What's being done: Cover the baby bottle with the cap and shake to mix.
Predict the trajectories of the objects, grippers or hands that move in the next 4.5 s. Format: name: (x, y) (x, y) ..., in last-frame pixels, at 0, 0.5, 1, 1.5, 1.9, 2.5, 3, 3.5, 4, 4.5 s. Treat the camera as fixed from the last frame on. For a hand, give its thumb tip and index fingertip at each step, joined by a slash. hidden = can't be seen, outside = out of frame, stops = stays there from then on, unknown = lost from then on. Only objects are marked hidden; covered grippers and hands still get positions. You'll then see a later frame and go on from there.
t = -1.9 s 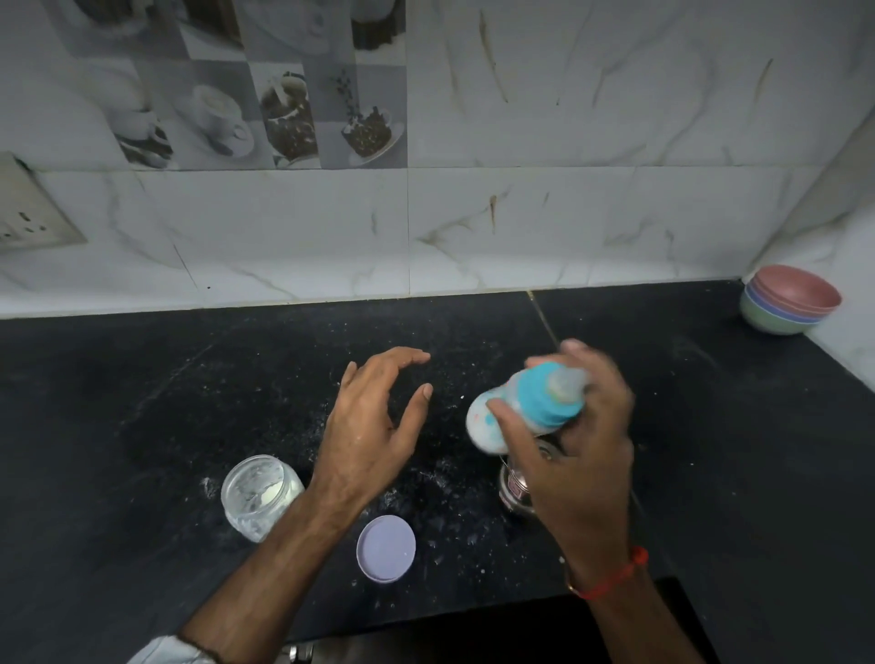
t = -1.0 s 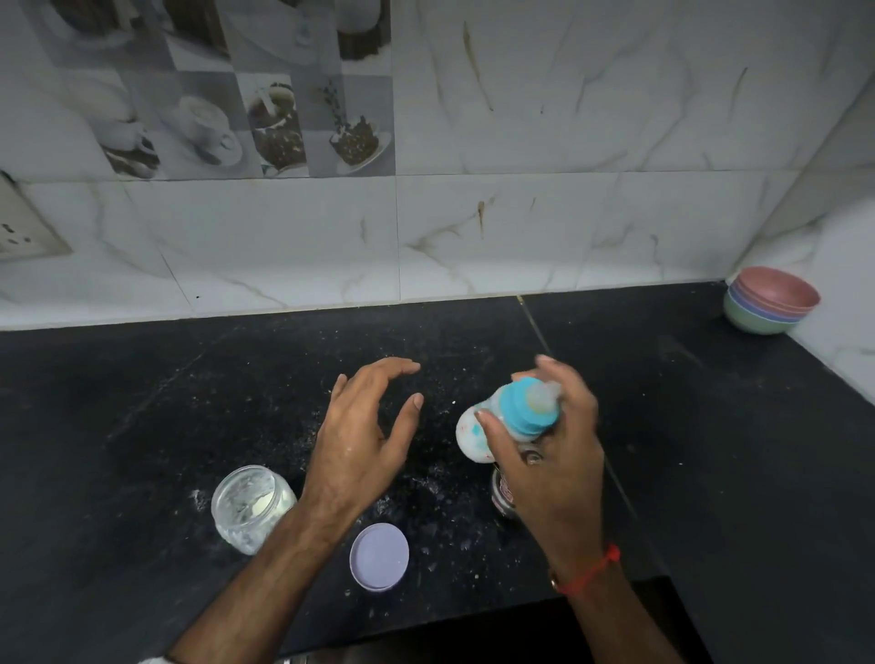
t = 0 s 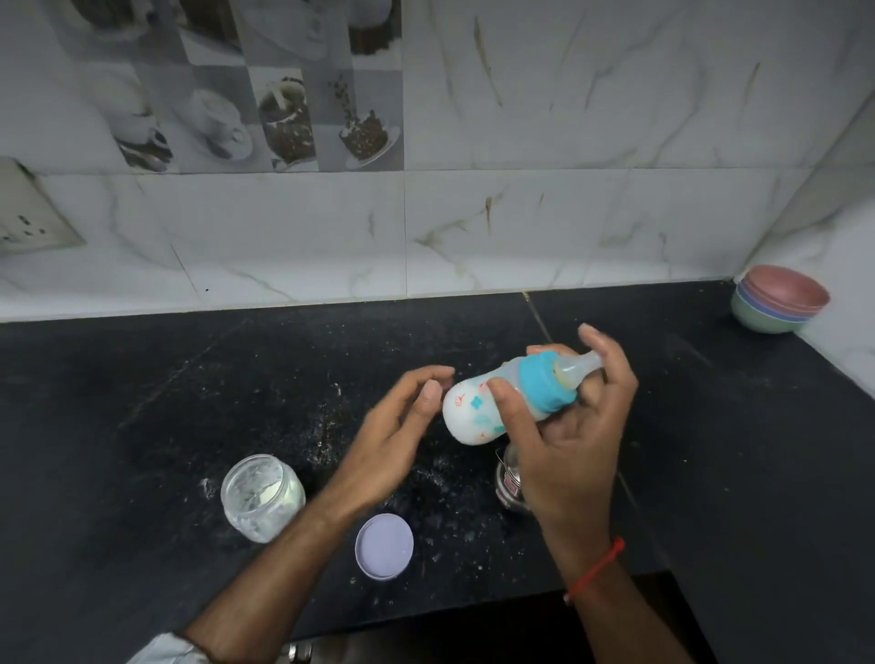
baby bottle with blue collar: (513, 394) (488, 414) (530, 384) (527, 400) (517, 399) (512, 404) (544, 384) (525, 397) (536, 390) (509, 402)
left hand: (435, 385)/(452, 375) (425, 363)/(474, 406) (404, 361)/(404, 354) (420, 372)/(408, 357) (416, 395)/(398, 359) (419, 403)/(409, 368) (412, 395)/(405, 362) (419, 396)/(413, 362) (422, 393)/(422, 365) (457, 393)/(475, 378)
right hand: (500, 391)/(582, 331) (461, 441)/(544, 353) (496, 387)/(583, 330) (489, 414)/(580, 361) (490, 405)/(569, 343) (486, 404)/(539, 344) (506, 389)/(582, 337) (495, 404)/(559, 351) (510, 398)/(586, 346) (496, 398)/(556, 346)

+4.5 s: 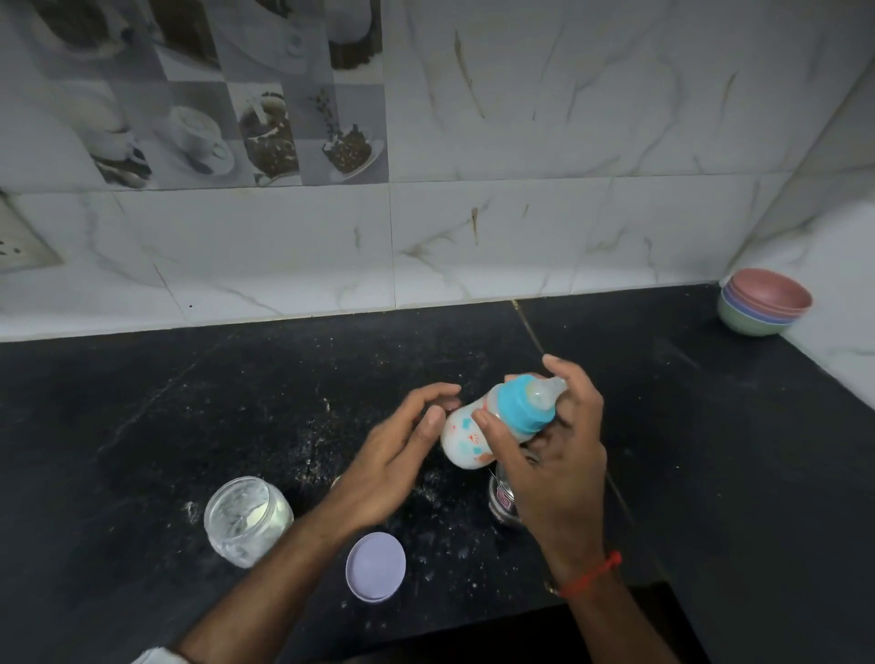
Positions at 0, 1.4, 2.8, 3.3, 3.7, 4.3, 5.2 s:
baby bottle with blue collar: (496, 422) (531, 399) (498, 420) (497, 425) (489, 429) (481, 404) (498, 422)
left hand: (444, 413)/(462, 395) (406, 396)/(391, 362) (422, 403)/(411, 372) (426, 406)/(416, 377) (442, 419)/(448, 396) (402, 360)/(480, 403) (402, 384)/(408, 365)
right hand: (483, 417)/(541, 363) (490, 407)/(586, 352) (467, 425)/(519, 367) (469, 426)/(511, 373) (486, 404)/(533, 358) (474, 399)/(535, 315) (469, 425)/(509, 358)

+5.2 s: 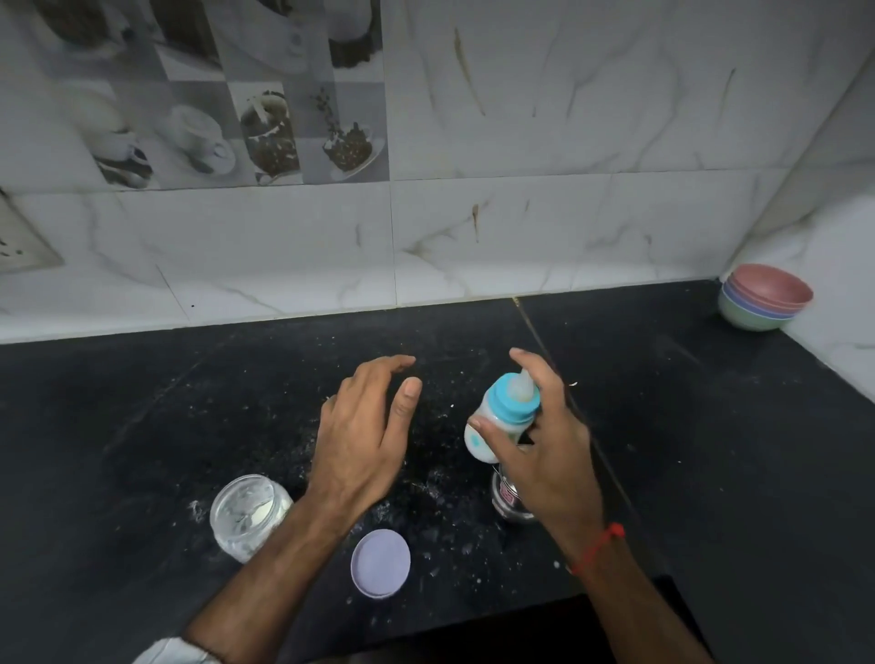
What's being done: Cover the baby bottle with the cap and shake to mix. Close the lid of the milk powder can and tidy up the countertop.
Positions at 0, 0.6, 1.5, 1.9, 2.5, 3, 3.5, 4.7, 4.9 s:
baby bottle with blue collar: (502, 416) (490, 407) (501, 413) (494, 433) (497, 361) (482, 384) (437, 464) (411, 484) (411, 484)
round lavender jar lid: (380, 563) (380, 563) (380, 563) (380, 563) (380, 563) (380, 563) (380, 563) (354, 532) (294, 471)
left hand: (406, 380)/(412, 361) (443, 378)/(468, 383) (404, 374)/(404, 349) (416, 385)/(416, 354) (441, 364)/(502, 398) (437, 378)/(504, 430) (328, 457)/(333, 444) (292, 539)/(237, 486) (299, 534)/(250, 475)
right hand: (473, 420)/(513, 353) (490, 387)/(541, 326) (470, 411)/(517, 341) (465, 426)/(514, 356) (521, 322)/(542, 255) (480, 378)/(495, 309) (420, 475)/(434, 435) (335, 558)/(336, 499) (278, 497)/(299, 460)

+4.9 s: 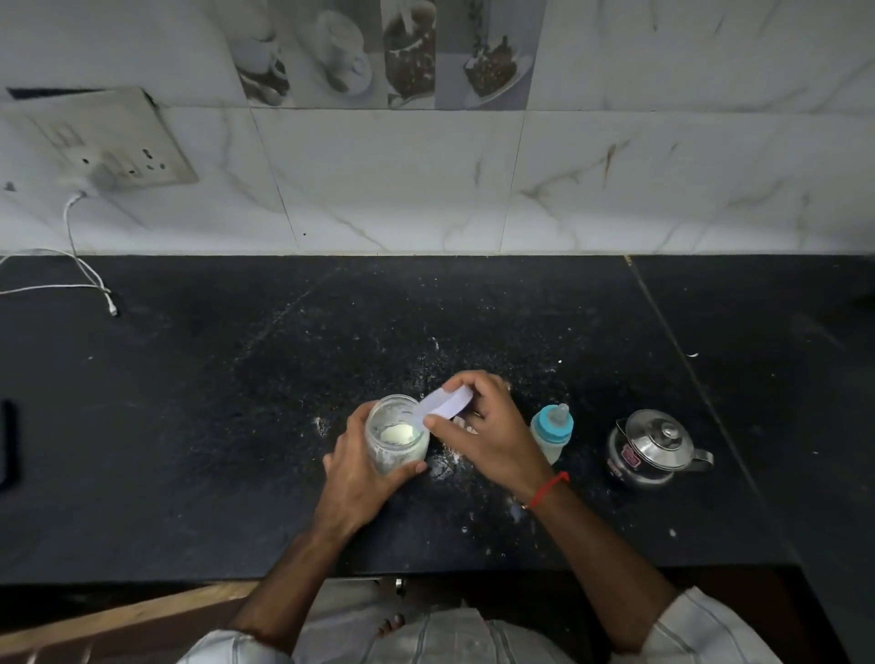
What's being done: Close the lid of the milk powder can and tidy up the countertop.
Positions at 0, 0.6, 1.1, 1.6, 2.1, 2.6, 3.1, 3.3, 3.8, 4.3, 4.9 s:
baby bottle with blue collar: (551, 433) (551, 433) (551, 433) (551, 433) (551, 433) (551, 433) (551, 433) (551, 433) (551, 433) (546, 433) (530, 359)
clear milk powder jar: (398, 435) (377, 441) (379, 441) (381, 443) (396, 457) (426, 473) (412, 464) (399, 449) (438, 383) (461, 363) (472, 356)
round lavender jar lid: (443, 403) (384, 420) (383, 420) (382, 416) (399, 451) (418, 458) (413, 439) (410, 424) (455, 357) (457, 340) (469, 339)
left hand: (426, 462)/(380, 401) (415, 462)/(382, 400) (415, 463)/(374, 399) (417, 468)/(384, 407) (417, 476)/(394, 419) (397, 457)/(409, 424) (436, 500)/(419, 422) (422, 487)/(410, 408) (470, 422)/(438, 337) (478, 381)/(435, 336) (492, 380)/(448, 332)
right hand: (425, 425)/(441, 393) (381, 447)/(378, 388) (382, 451)/(378, 384) (353, 438)/(408, 395) (355, 422)/(382, 389) (372, 385)/(390, 391) (389, 437)/(399, 408) (392, 447)/(401, 388) (426, 367)/(449, 332) (532, 435)/(546, 403) (522, 363)/(554, 312)

